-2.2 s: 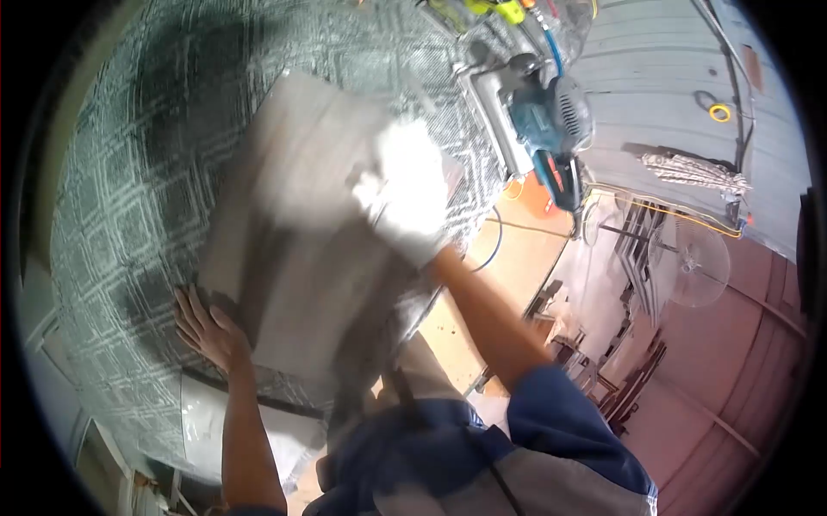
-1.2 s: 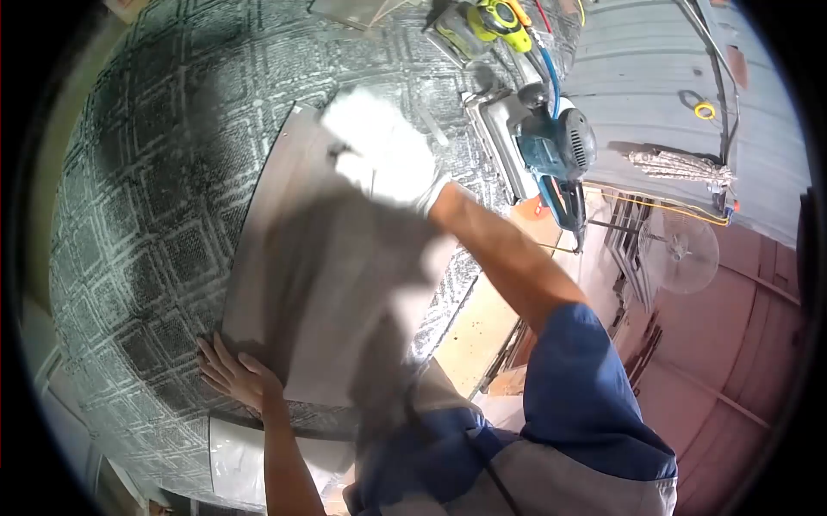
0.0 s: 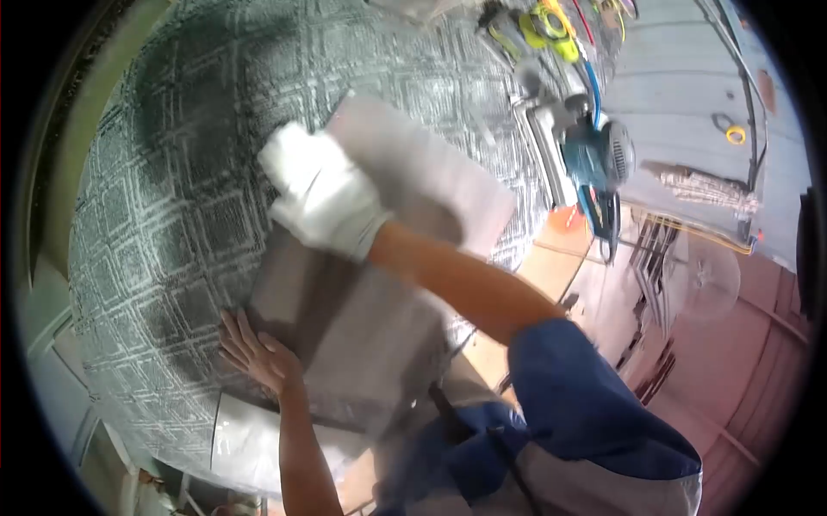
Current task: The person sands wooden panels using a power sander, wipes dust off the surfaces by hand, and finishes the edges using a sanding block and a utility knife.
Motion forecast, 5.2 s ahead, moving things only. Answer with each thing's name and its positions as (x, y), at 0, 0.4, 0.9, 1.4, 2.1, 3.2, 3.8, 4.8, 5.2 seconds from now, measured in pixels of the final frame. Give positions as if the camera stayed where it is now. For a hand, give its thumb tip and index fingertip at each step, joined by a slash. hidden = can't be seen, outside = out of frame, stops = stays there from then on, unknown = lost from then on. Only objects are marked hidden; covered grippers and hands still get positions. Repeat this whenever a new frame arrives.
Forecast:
left hand: (262, 331)/(236, 310) (254, 334)/(232, 313) (257, 339)/(242, 316) (254, 372)/(232, 356) (247, 481)/(235, 478) (245, 482)/(233, 476) (235, 496)/(221, 487) (216, 454)/(209, 442) (222, 461)/(217, 452)
right hand: (273, 206)/(273, 161) (365, 161)/(374, 122) (428, 222)/(439, 186) (393, 308)/(404, 274) (251, 433)/(224, 419) (213, 465)/(192, 452) (206, 468)/(193, 456) (219, 418)/(220, 410) (240, 484)/(241, 476)

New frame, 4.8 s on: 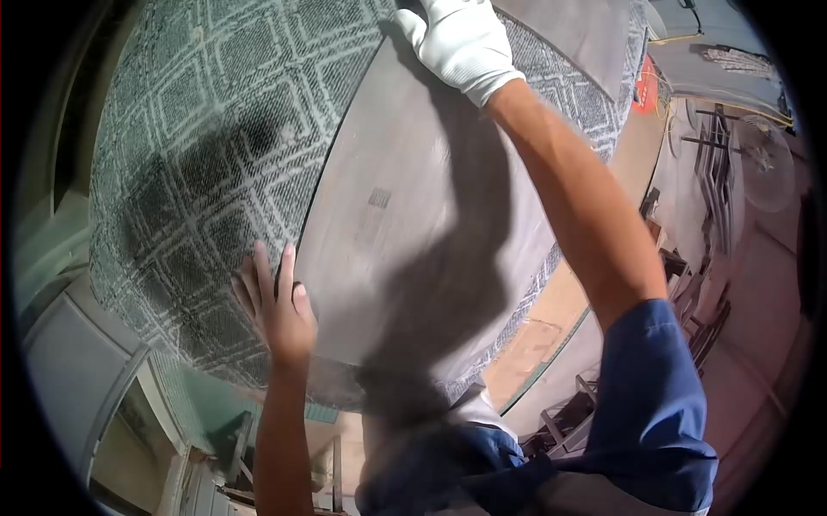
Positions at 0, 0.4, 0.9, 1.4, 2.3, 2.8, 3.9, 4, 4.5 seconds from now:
left hand: (298, 285)/(289, 250) (306, 312)/(300, 279) (319, 354)/(317, 330) (320, 352)/(323, 329) (337, 347)/(321, 318) (337, 344)/(320, 314) (319, 345)/(308, 326) stops
right hand: (408, 10)/outside (341, 352)/(354, 314) (349, 385)/(372, 363) (351, 369)/(374, 346) (477, 211)/(509, 181) (496, 244)/(527, 211) (426, 378)/(449, 345) (438, 370)/(466, 340) (405, 408)/(430, 386)

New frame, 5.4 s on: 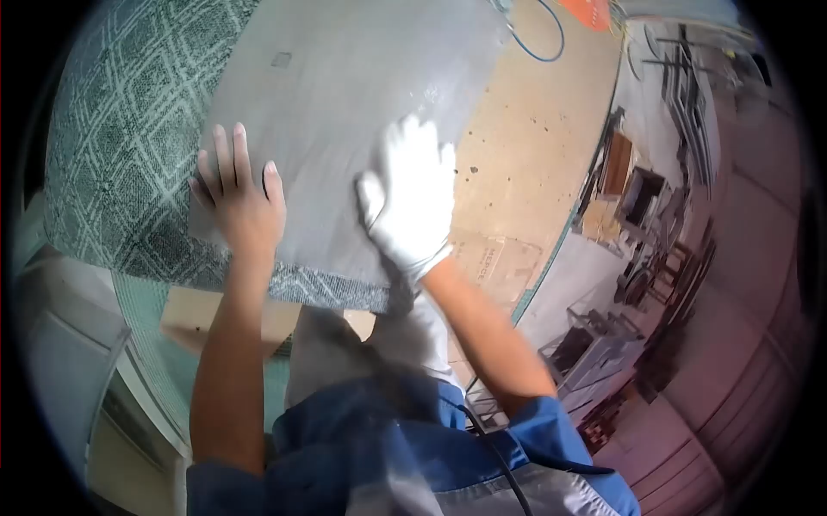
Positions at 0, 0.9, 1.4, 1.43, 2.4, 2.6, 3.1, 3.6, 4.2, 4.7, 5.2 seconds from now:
orange and black sanding block: hidden hidden hidden hidden (416, 6) (388, 18) (320, 59) (260, 108) hidden hidden hidden
longer brown wooden panel: (342, 129) (375, 86) (383, 112) (383, 112) (383, 112) (383, 112) (305, 129) (293, 116) (320, 93) stops
left hand: (269, 165)/(239, 126) (255, 167)/(229, 133) (247, 169)/(231, 131) (251, 169)/(229, 133) (359, 265)/(342, 288) (353, 262)/(334, 281) (355, 258)/(333, 272) (299, 256)/(277, 274) (295, 240)/(270, 253) (288, 241)/(267, 253) (285, 242)/(266, 254)
right hand: (369, 176)/(393, 127) (371, 177)/(346, 131) (385, 169)/(363, 130) (371, 217)/(345, 179) (413, 29)/(381, 11) (386, 61)/(331, 48) (287, 177)/(229, 179) (261, 143)/(199, 139) (198, 258)/(159, 256) (166, 251)/(128, 245) outside

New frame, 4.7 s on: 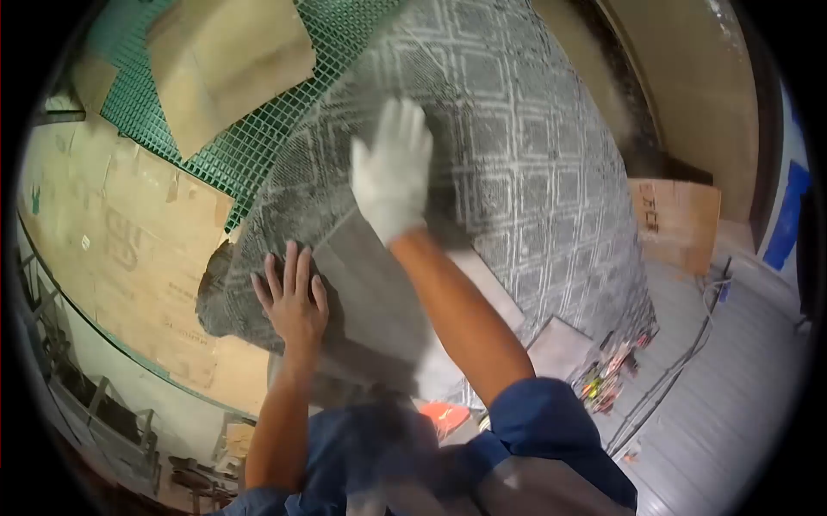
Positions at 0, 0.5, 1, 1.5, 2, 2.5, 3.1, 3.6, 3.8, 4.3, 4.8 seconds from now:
orange and black sanding block: hidden hidden hidden hidden (574, 375) (550, 395) (588, 373) (579, 387) (569, 411) hidden hidden
orange air blow gun with blue hose: hidden hidden hidden (592, 383) (592, 383) (592, 383) (590, 396) (574, 458) (528, 456) (522, 415) (434, 377)
shorter brown wooden panel: (561, 351) (561, 351) (561, 351) (561, 351) (561, 351) (561, 351) (541, 349) (515, 356) stops
left hand: (310, 271)/(303, 243) (313, 274)/(304, 245) (318, 276)/(304, 246) (317, 278)/(300, 246) (290, 289)/(273, 265) (494, 375)/(504, 363) (561, 376)/(568, 373) (543, 385)/(550, 380) (520, 387)/(527, 377) (296, 386)/(292, 374) (283, 341)/(262, 320)
right hand: (363, 149)/(402, 109) (519, 296)/(538, 286) (492, 329)/(521, 322) (467, 360)/(497, 347) (553, 391)/(570, 382) (580, 410)/(585, 408) (579, 396)/(582, 393) (554, 457)/(548, 451) (521, 455)/(519, 450) (518, 421)/(520, 422) (442, 386)/(451, 383)

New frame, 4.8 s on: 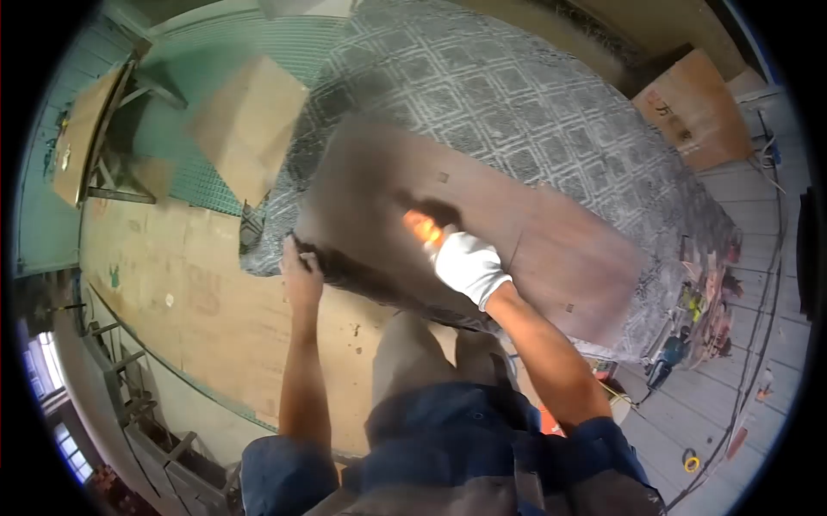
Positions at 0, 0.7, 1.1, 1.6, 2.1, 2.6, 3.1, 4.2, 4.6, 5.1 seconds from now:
orange and black sanding block: hidden hidden hidden hidden hidden hidden hidden (304, 220) (430, 269) (449, 238)
orange air blow gun with blue hose: (424, 230) (525, 237) (543, 350) (638, 275) (617, 390) (531, 364) (377, 237) (413, 291) (603, 372) (720, 292)
left hand: (308, 254)/(290, 237) (312, 258)/(306, 231) (317, 260)/(319, 236) (423, 312)/(438, 287) (459, 321)/(477, 295) (393, 295)/(409, 268) (303, 251)/(289, 220) (288, 219)/(306, 217) (346, 261)/(363, 260) (501, 296)/(490, 291)
right hand: (431, 233)/(451, 243) (505, 267)/(520, 278) (533, 368)/(544, 364) (623, 284)/(617, 301) (601, 396)/(602, 394) (521, 368)/(524, 367) (388, 251)/(409, 263) (412, 322)/(434, 320) (588, 389)/(592, 390) (682, 290)/(686, 282)

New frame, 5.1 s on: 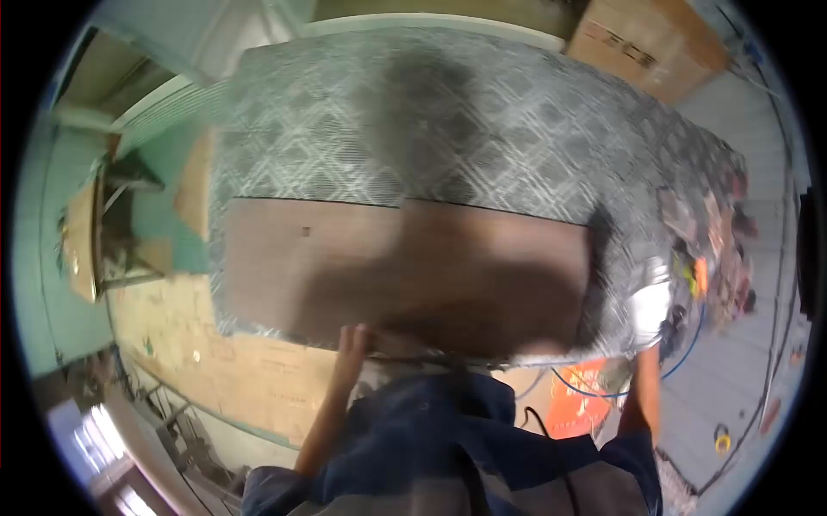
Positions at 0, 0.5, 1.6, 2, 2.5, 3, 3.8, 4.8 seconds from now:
orange and black sanding block: (292, 312) (312, 282) (250, 204) (256, 206) (264, 208) (276, 223) (293, 234) (256, 302)
left hand: (372, 334)/(368, 329) (287, 292)/(277, 285) (249, 262)/(227, 264) (247, 262)/(224, 263) (250, 261)/(225, 264) (251, 262)/(225, 265) (240, 309)/(230, 323) (237, 315)/(227, 313)
right hand: (638, 281)/(646, 268) (324, 288)/(321, 269) (254, 212)/(252, 199) (230, 208)/(230, 195) (267, 212)/(258, 199) (279, 222)/(268, 215) (307, 249)/(281, 228) (259, 304)/(247, 289)

